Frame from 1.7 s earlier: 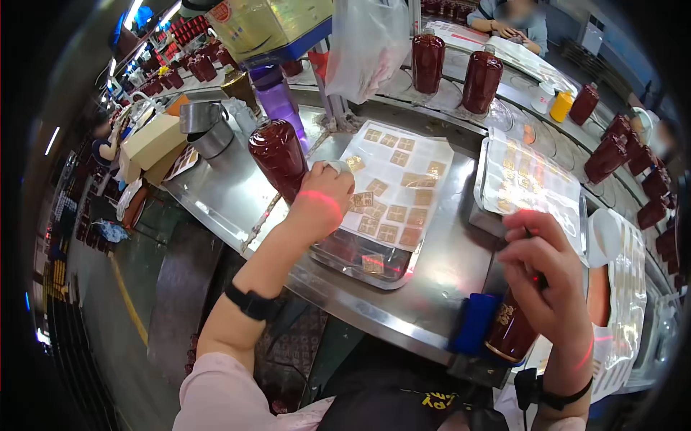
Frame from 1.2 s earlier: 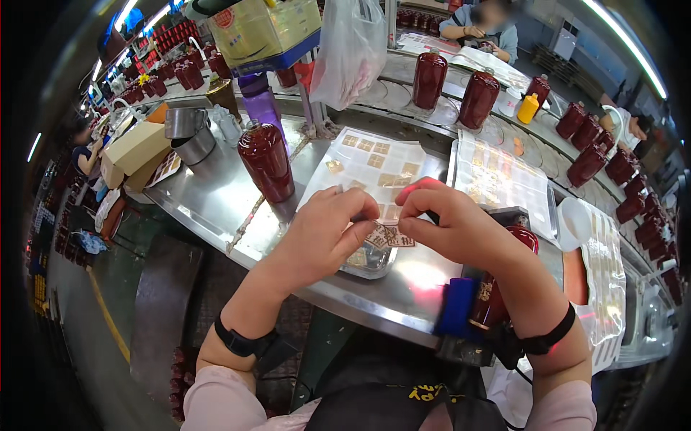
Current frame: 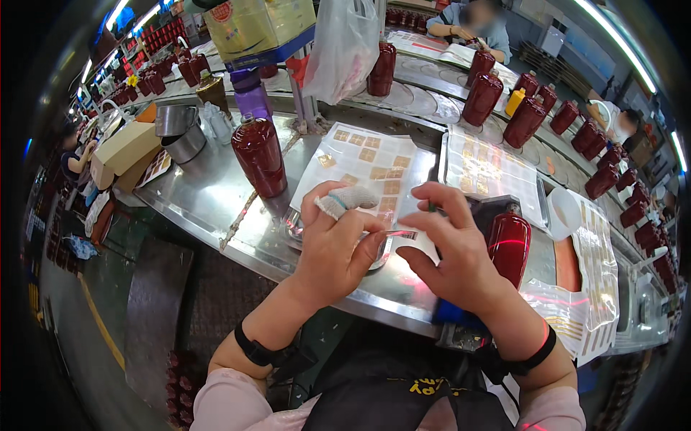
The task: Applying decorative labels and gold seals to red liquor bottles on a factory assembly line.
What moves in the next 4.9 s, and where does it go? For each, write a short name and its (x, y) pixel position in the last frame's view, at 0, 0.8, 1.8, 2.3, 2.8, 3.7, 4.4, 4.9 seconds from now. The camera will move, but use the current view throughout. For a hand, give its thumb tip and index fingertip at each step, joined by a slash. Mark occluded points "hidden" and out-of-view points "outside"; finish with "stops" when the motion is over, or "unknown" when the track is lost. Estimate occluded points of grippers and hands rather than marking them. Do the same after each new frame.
red liquor bottle with gold base band: (506, 253) (506, 253) (506, 253) (506, 253) (506, 253) (506, 253) (489, 250) (487, 247)
green squeegee card: (434, 211) hidden (442, 269) (428, 228) (483, 254) (548, 280) (557, 238) (559, 216)
square gold four-character decal: (399, 233) (386, 246) (406, 269) (386, 254) (440, 260) (497, 272) (521, 233) (532, 212)
left hand: (385, 235)/(375, 226) (380, 241)/(375, 238) (400, 255)/(391, 249) (391, 236)/(392, 240) (322, 182)/(320, 181) (490, 268)/(487, 268) (469, 311)/(466, 235) (466, 305)/(472, 228)
right hand: (407, 251)/(409, 226) (396, 250)/(401, 235) (409, 256)/(412, 260) (410, 254)/(411, 250) (456, 257)/(458, 251) (518, 280)/(529, 258) (536, 213)/(534, 212) (543, 213)/(544, 212)

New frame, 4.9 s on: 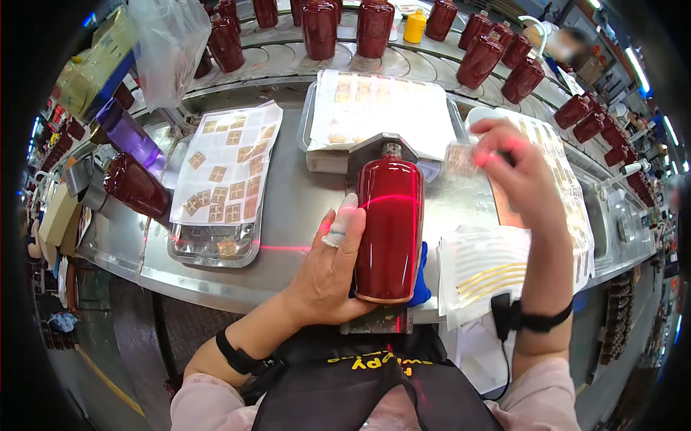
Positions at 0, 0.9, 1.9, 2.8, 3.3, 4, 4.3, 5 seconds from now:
red liquor bottle with gold base band: (389, 228) (382, 224) (379, 218) stops
green squeegee card: (505, 159) (435, 215) (428, 223) (450, 205) (414, 263) (411, 263) (415, 259) (416, 222)
square gold four-character decal: (460, 159) (388, 212) (390, 204) (387, 203) (387, 201) (387, 198) (387, 200) (381, 200)
left hand: (384, 299)/(358, 208) (377, 200)/(360, 163) (364, 186)/(360, 159) (379, 194)/(354, 158) unknown
right hand: (477, 159)/(481, 157) (405, 201)/(416, 202) (411, 195)/(413, 203) (432, 190)/(436, 159) (409, 236)/(413, 233) (411, 232)/(416, 230) (412, 232)/(415, 225) (376, 212)/(376, 206)

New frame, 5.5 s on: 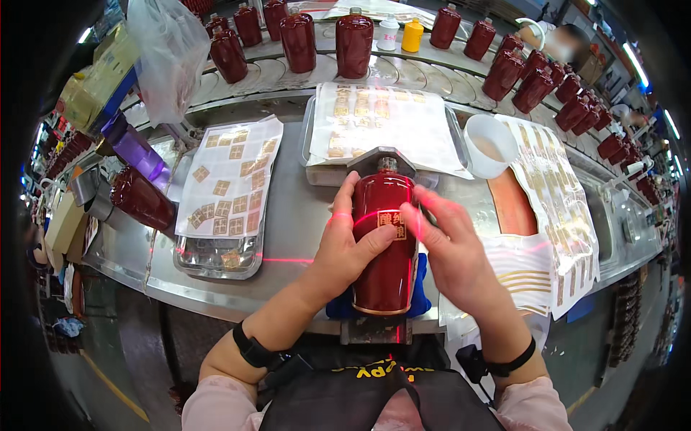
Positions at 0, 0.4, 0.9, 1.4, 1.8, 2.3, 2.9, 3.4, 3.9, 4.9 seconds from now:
green squeegee card: (423, 219) (422, 232) (424, 231) (416, 211) (419, 229) (443, 177) (434, 226) (431, 240) (420, 216) (444, 256)
square gold four-character decal: (391, 225) (390, 223) (392, 225) (391, 225) (390, 224) (392, 225) (387, 226) (388, 227) (387, 226) (376, 221)
left hand: (392, 227)/(356, 178) (387, 223)/(359, 179) (385, 214)/(363, 176) (387, 228)/(360, 176) (391, 229)/(357, 177) (380, 216)/(358, 180) (375, 203)/(362, 175) (382, 207)/(370, 174) (376, 262)/(351, 190) (366, 155)/(375, 165)
right hand: (431, 243)/(404, 209) (421, 255)/(397, 221) (420, 254)/(400, 221) (418, 236)/(390, 214) (416, 222)/(411, 198) (434, 185)/(440, 167) (433, 227)/(433, 205) (421, 258)/(398, 228) (423, 226)/(422, 193) (445, 248)/(446, 234)

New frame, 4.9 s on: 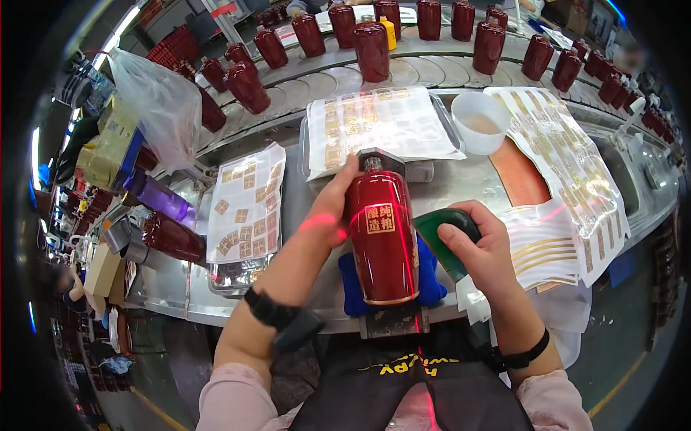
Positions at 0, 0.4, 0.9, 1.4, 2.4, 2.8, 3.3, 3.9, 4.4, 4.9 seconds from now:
red liquor bottle with gold base band: (382, 235) (373, 262) (362, 278) outside (311, 409) (312, 407) (284, 419) hidden hidden hidden
red liquor bottle: (174, 238) (174, 238) (174, 238) (174, 238) (174, 238) (174, 238) (176, 236) (183, 262) (393, 241) (395, 236)
green squeegee card: (445, 239) (419, 223) (359, 302) (442, 280) (298, 273) (256, 238) (208, 229) (148, 215) (438, 241) hidden
square gold four-character decal: (379, 219) (375, 251) (367, 263) (231, 406) hidden hidden hidden hidden hidden hidden
left hand: (354, 160)/(369, 167) (342, 180)/(353, 182) (312, 207)/(321, 198) (179, 423)/(171, 409) (314, 407)/(310, 412) (312, 405)/(311, 409) (256, 394)/(250, 390) (208, 312)/(150, 262) (375, 237)/(396, 233) (393, 231)/(392, 210)
right hand: (442, 231)/(443, 217) (410, 228)/(415, 208) (384, 310)/(378, 312) (445, 276)/(421, 209) (268, 261)/(252, 240) (243, 226)/(225, 210) (153, 217)/(150, 207) (145, 237)/(150, 222) (417, 195)/(406, 183) (429, 131)/(407, 124)

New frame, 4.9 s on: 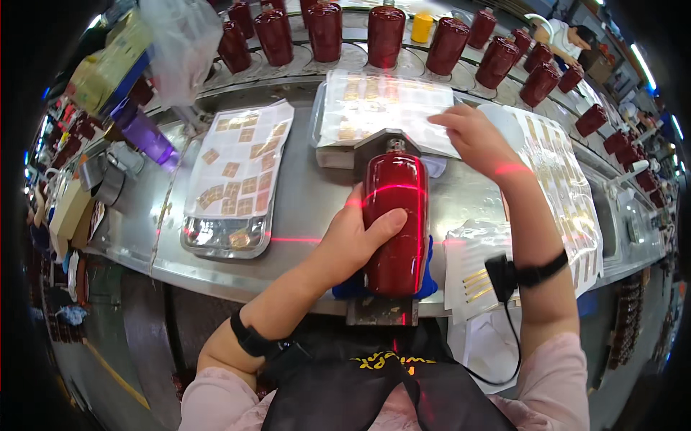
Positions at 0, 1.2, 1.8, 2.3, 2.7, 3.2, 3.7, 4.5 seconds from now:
tall gold logo and two-character decal: hidden hidden (456, 140) (399, 204) (400, 201) (397, 202) stops
left hand: (405, 214)/(398, 194) (386, 228)/(374, 185) (372, 200)/(384, 189) (390, 211)/(366, 173) (405, 223)/(357, 169) (399, 216)/(374, 168) (399, 214)/(378, 169) (395, 220)/(363, 169)
right hand: (450, 129)/(429, 116) (465, 118)/(472, 114) (479, 131)/(485, 131) (409, 181)/(412, 173) (410, 180)/(424, 178) (406, 179)/(423, 178) (404, 181)/(415, 179) (417, 166)/(422, 156)

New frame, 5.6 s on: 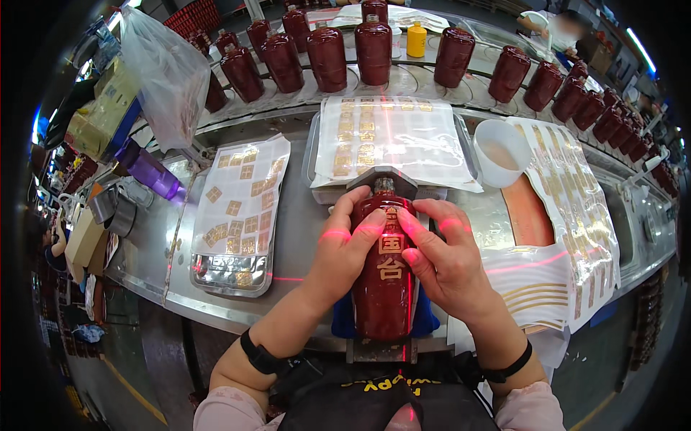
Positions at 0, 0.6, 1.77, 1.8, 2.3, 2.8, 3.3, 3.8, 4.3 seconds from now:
green squeegee card: hidden hidden (432, 204) (438, 199) (446, 238) (445, 233) (443, 228) (442, 223) (434, 229)
left hand: (378, 215)/(369, 192) (358, 215)/(358, 189) (385, 256)/(352, 198) (384, 254)/(351, 197) (380, 260)/(371, 185) (366, 228)/(364, 192) (375, 210)/(377, 194) (382, 208)/(381, 192) (389, 210)/(380, 187)
right hand: (406, 252)/(403, 214) (407, 280)/(402, 238) (435, 197)/(437, 177) (437, 187)/(441, 169) (445, 222)/(441, 208) (416, 246)/(393, 214) (426, 239)/(409, 205) (441, 203)/(438, 189) (434, 210)/(427, 199)

